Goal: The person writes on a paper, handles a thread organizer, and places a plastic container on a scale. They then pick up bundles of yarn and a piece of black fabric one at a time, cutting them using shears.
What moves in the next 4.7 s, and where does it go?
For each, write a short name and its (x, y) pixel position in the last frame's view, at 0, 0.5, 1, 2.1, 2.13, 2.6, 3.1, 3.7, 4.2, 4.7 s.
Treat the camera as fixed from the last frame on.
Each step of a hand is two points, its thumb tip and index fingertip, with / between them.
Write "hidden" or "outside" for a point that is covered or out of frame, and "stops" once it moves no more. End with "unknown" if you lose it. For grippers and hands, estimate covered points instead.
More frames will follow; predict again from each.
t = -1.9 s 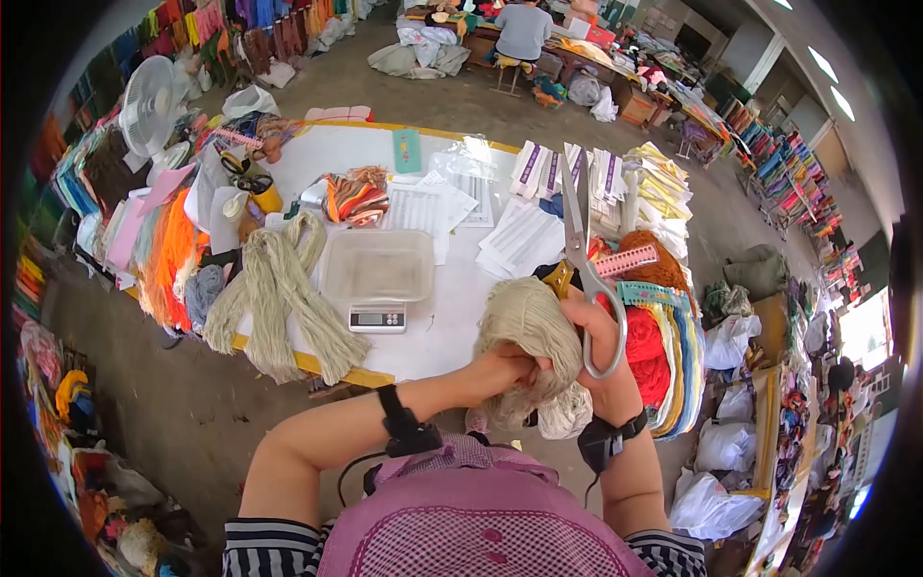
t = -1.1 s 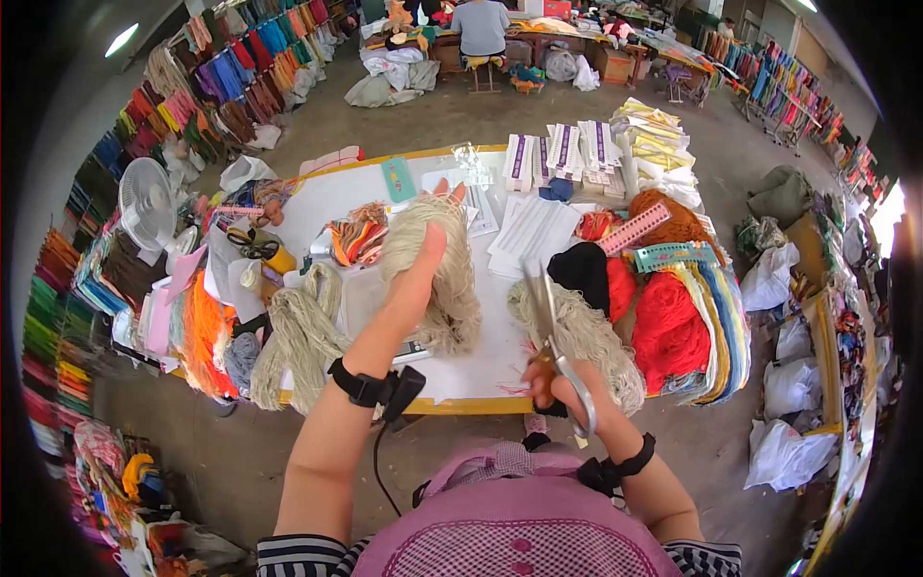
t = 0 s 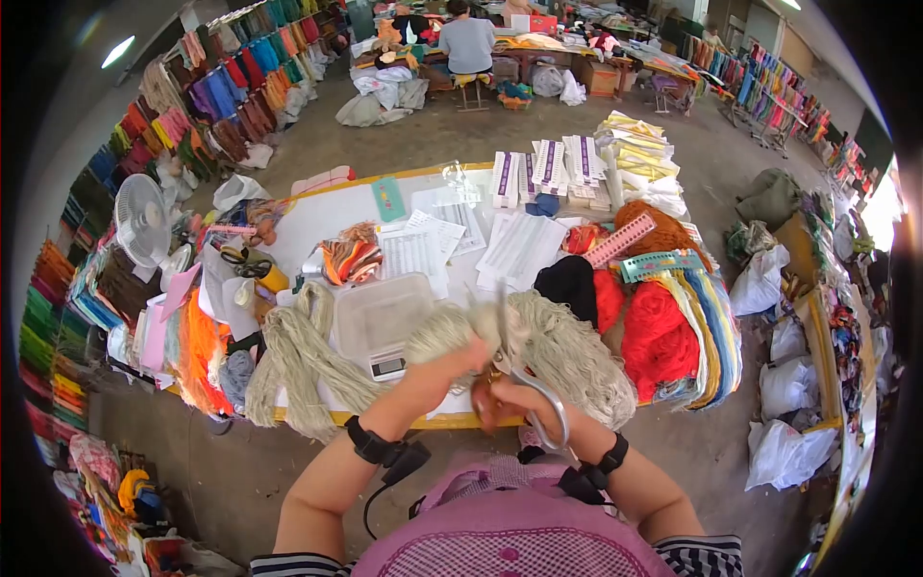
large metal shears: (503, 361) (514, 349) (523, 331) (520, 365) (516, 366) (537, 358) (694, 263) (635, 344) (553, 385) (546, 380)
pale beige yarn skein: (453, 335) (472, 332) (449, 332) (445, 325) (444, 325) (447, 335) (570, 327) (504, 340) (474, 331) hidden
left hand: (474, 346)/(479, 349) (502, 355)/(503, 348) (452, 303)/(455, 318) (383, 272)/(421, 242) (382, 272)/(421, 243) (395, 284)/(440, 260) (543, 381)/(519, 314) (416, 282)/(460, 254) (422, 288)/(475, 263) unknown
right hand: (498, 374)/(489, 402) (525, 352)/(499, 392) (532, 343)/(520, 391) (539, 393)/(538, 408) (537, 394)/(536, 410) (530, 410)/(535, 399) (636, 336)/(631, 309) (622, 378)/(635, 344) (584, 409)/(563, 426) (577, 403)/(559, 422)

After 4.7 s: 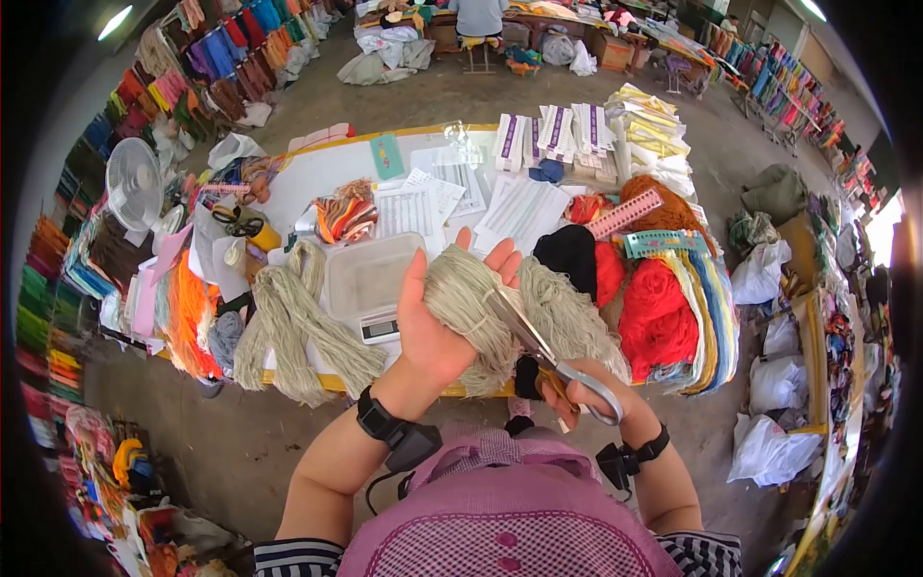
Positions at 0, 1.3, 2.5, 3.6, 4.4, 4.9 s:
large metal shears: (545, 356) (453, 285) (425, 363) (403, 222) (461, 260) (595, 267)
pale beige yarn skein: hidden (413, 341) (363, 342) (233, 330) (291, 320) (273, 325)
right hand: (578, 386)/(556, 402) (440, 307)/(436, 309) (472, 385)/(486, 395) (433, 243)/(446, 285) (465, 280)/(476, 314) (587, 289)/(604, 310)

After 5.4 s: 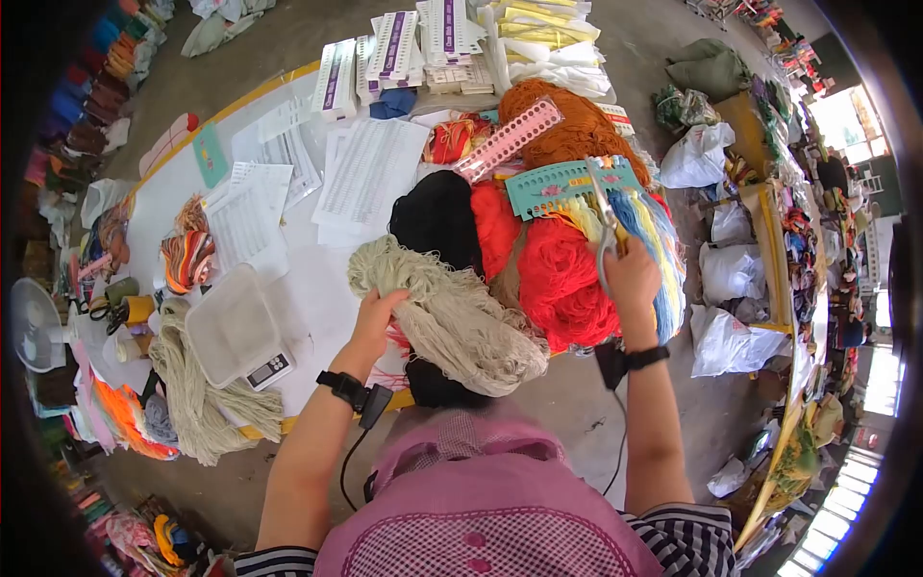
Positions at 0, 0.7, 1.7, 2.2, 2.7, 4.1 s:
large metal shears: (606, 219) (609, 285) hidden hidden hidden (601, 211)
pale beige yarn skein: (447, 314) (351, 383) (337, 498) (404, 444) (277, 473) (274, 403)
left hand: (404, 288)/(406, 286) (231, 381)/(300, 348) (276, 481)/(286, 490) (354, 396)/(357, 366) (263, 545)/(175, 401) (181, 426)/(177, 292)
right hand: (593, 244)/(625, 259) (506, 359)/(522, 346) (301, 549)/(235, 459) unknown

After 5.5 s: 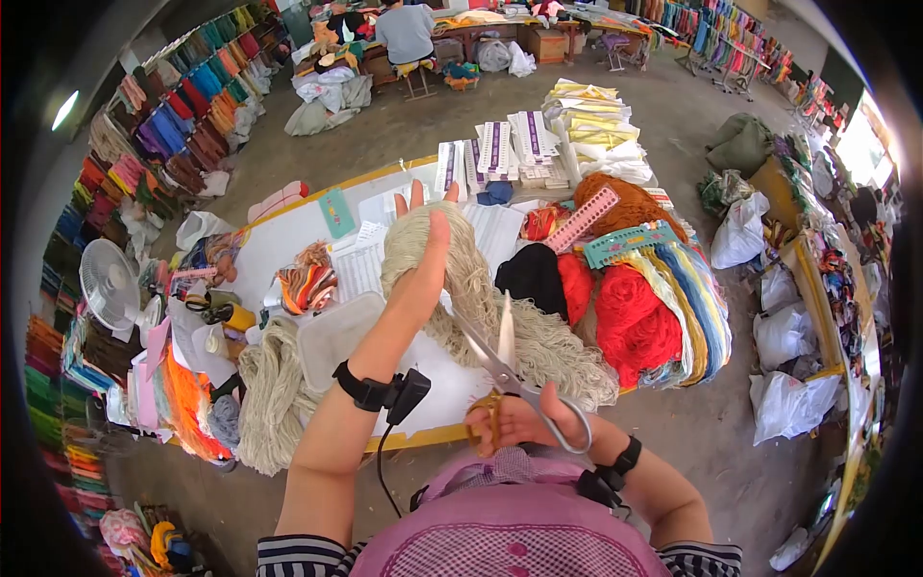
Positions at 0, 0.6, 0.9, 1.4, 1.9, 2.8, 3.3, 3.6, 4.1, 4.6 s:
large metal shears: (508, 378) (490, 356) (489, 356) (500, 345) (507, 338) (556, 311) (506, 361) (504, 363) (527, 271) (750, 249)
pale beige yarn skein: (436, 274) (435, 333) (437, 338) (448, 332) (457, 338) (461, 334) (444, 336) (443, 337) (472, 323) (554, 308)
left hand: (440, 213)/(452, 187) (433, 324)/(469, 315) (462, 333)/(484, 334) (470, 325)/(476, 340) (465, 311)/(471, 322) (419, 304)/(448, 242) (380, 264)/(420, 232) (390, 272)/(435, 243) (530, 348)/(513, 272) (461, 320)/(426, 266)
right hand: (556, 376)/(473, 418) (519, 365)/(477, 409) (501, 368)/(478, 411) (518, 352)/(489, 400) (527, 343)/(508, 390) (530, 350)/(532, 322) (528, 387)/(523, 403) (521, 392)/(525, 403) (500, 345)/(511, 297) (705, 308)/(699, 267)

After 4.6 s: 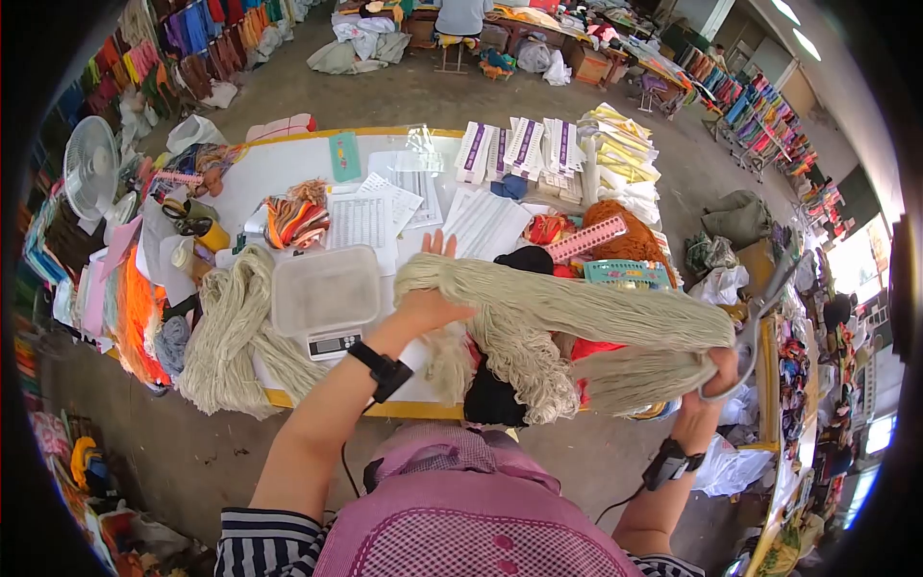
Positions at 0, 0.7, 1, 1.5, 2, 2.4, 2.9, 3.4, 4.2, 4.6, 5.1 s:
large metal shears: (756, 314) (572, 345) (556, 356) (567, 339) (517, 295) (553, 240) (534, 310) (508, 326) (465, 243) (441, 249) (453, 265)
pale beige yarn skein: (577, 314) (496, 292) (485, 292) (490, 298) (453, 291) (464, 297) (439, 306) (409, 318) (198, 391) (216, 318) (236, 338)
left hand: (472, 300)/(455, 237) (542, 295)/(543, 245) (540, 301)/(538, 245) (533, 308)/(537, 286) (476, 210)/(496, 148) (502, 291)/(460, 228) (433, 267)/(429, 260) (405, 281)/(403, 276) (137, 322)/(162, 317) (175, 247)/(188, 246) (195, 273)/(211, 282)
right hand: (708, 351)/(709, 315) (609, 388)/(564, 390) (606, 391)/(554, 401) (581, 373)/(560, 386) (509, 334)/(506, 306) (540, 308)/(528, 276) (557, 334)/(546, 335) (534, 357)/(534, 357) (473, 256)/(469, 286) (442, 251)/(439, 282) (452, 271)/(452, 301)

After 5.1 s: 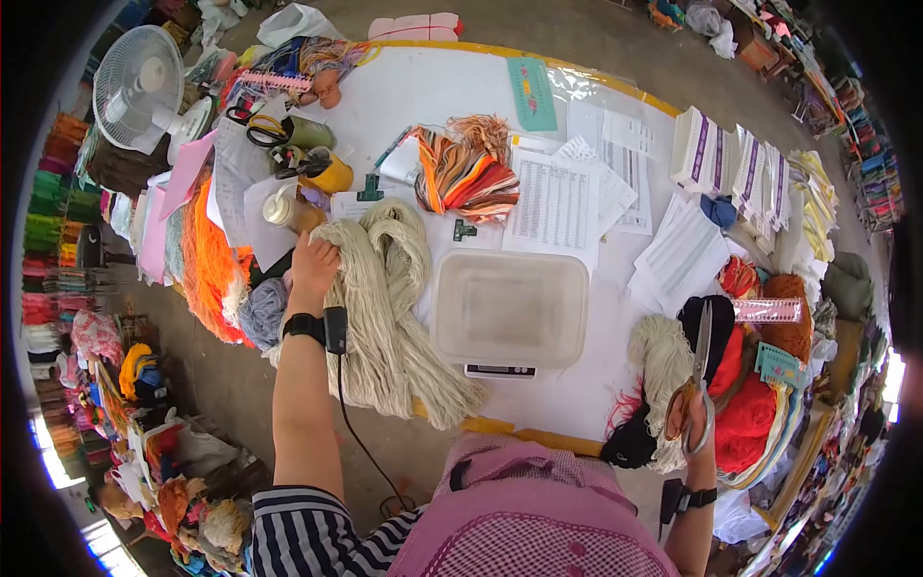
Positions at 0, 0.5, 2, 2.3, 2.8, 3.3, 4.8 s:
large metal shears: (699, 372) (704, 386) (711, 414) (748, 436) (805, 489) (776, 491) (755, 510)
pale beige yarn skein: (663, 382) (663, 382) (681, 395) (693, 416) (728, 467) (728, 460) (758, 429)
left hand: (302, 234)/(323, 238) (330, 273)/(327, 260) (703, 396)/(714, 386) (709, 387)/(714, 381) (707, 497)/(716, 486) (796, 494)/(806, 448) (837, 467)/(846, 411)
right hand: (704, 393)/(678, 404) (698, 406)/(678, 421) (686, 441)/(710, 409) (716, 470)/(728, 448) (773, 536)/(769, 497) (723, 516)/(777, 477) (737, 538)/(730, 511)

